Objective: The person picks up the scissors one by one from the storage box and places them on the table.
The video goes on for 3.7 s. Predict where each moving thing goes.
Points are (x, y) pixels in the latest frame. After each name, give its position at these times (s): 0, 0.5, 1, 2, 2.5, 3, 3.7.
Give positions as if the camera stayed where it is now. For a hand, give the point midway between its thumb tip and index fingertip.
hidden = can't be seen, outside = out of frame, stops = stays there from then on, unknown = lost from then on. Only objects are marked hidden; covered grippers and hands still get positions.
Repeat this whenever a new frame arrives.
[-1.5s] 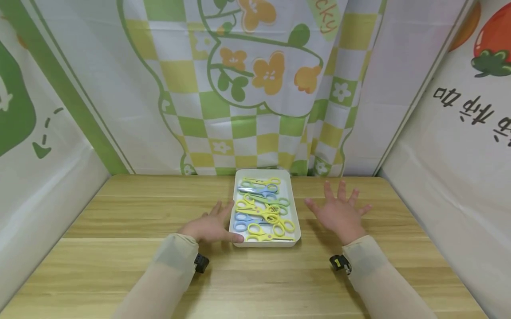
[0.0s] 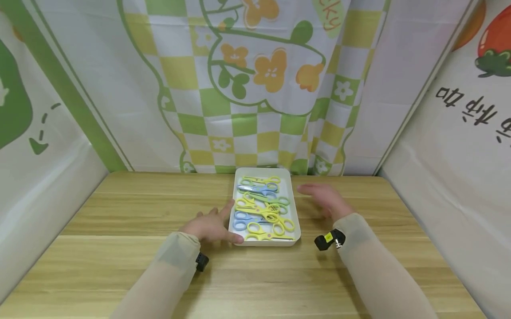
yellow scissors: (264, 212) (264, 212) (264, 212) (266, 215) (268, 211) (272, 205) (287, 194)
right hand: (291, 186) (279, 192) (272, 203) (275, 209) (275, 207) (279, 205) (289, 200)

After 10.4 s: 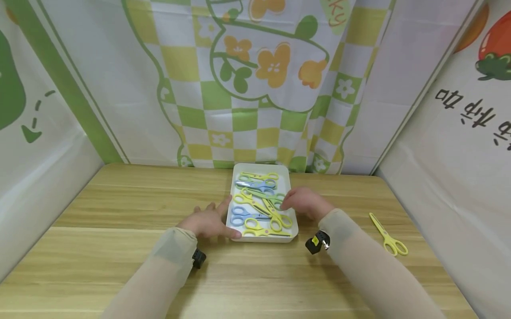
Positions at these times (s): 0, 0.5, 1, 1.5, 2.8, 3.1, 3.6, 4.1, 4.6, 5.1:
yellow scissors: (275, 217) (275, 216) (275, 216) (276, 218) (283, 209) (287, 206) (291, 203) (296, 203) (305, 210) (310, 221)
right hand: (275, 205) (277, 214) (283, 216) (284, 216) (288, 213) (286, 214) (287, 212) (293, 212) (308, 215) (316, 222)

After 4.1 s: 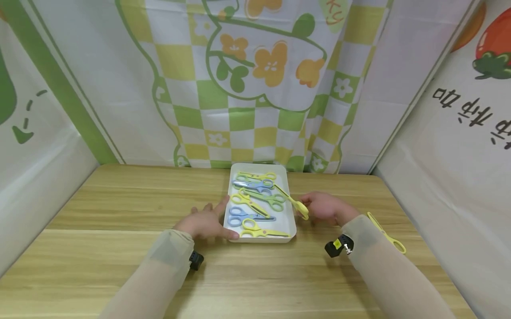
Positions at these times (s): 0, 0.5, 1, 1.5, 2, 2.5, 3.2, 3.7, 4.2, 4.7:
yellow scissors: (294, 203) (303, 210) (307, 222) (320, 233) (335, 235) (348, 238) (353, 237) (361, 237) stops
right hand: (291, 213) (306, 215) (314, 222) (329, 232) unknown

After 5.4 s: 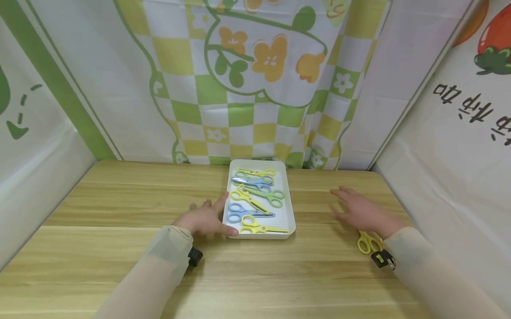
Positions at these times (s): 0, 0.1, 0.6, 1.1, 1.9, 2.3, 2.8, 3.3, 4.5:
right hand: (323, 201) (317, 194) (282, 187) (265, 207) (279, 188) (273, 186) (271, 198) (274, 203) (276, 205)

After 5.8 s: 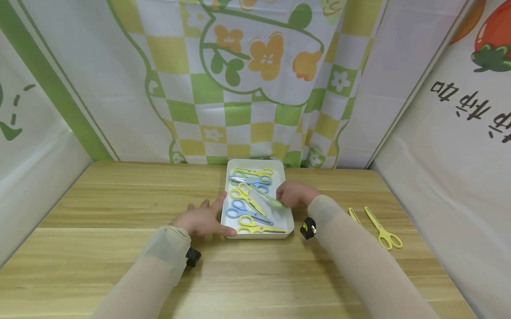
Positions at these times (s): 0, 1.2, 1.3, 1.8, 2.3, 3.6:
green scissors: (270, 200) (276, 191) (277, 191) (280, 190) (294, 179) (331, 213)
right hand: (275, 200) (279, 198) (278, 199) (281, 199) (293, 193) (335, 215)

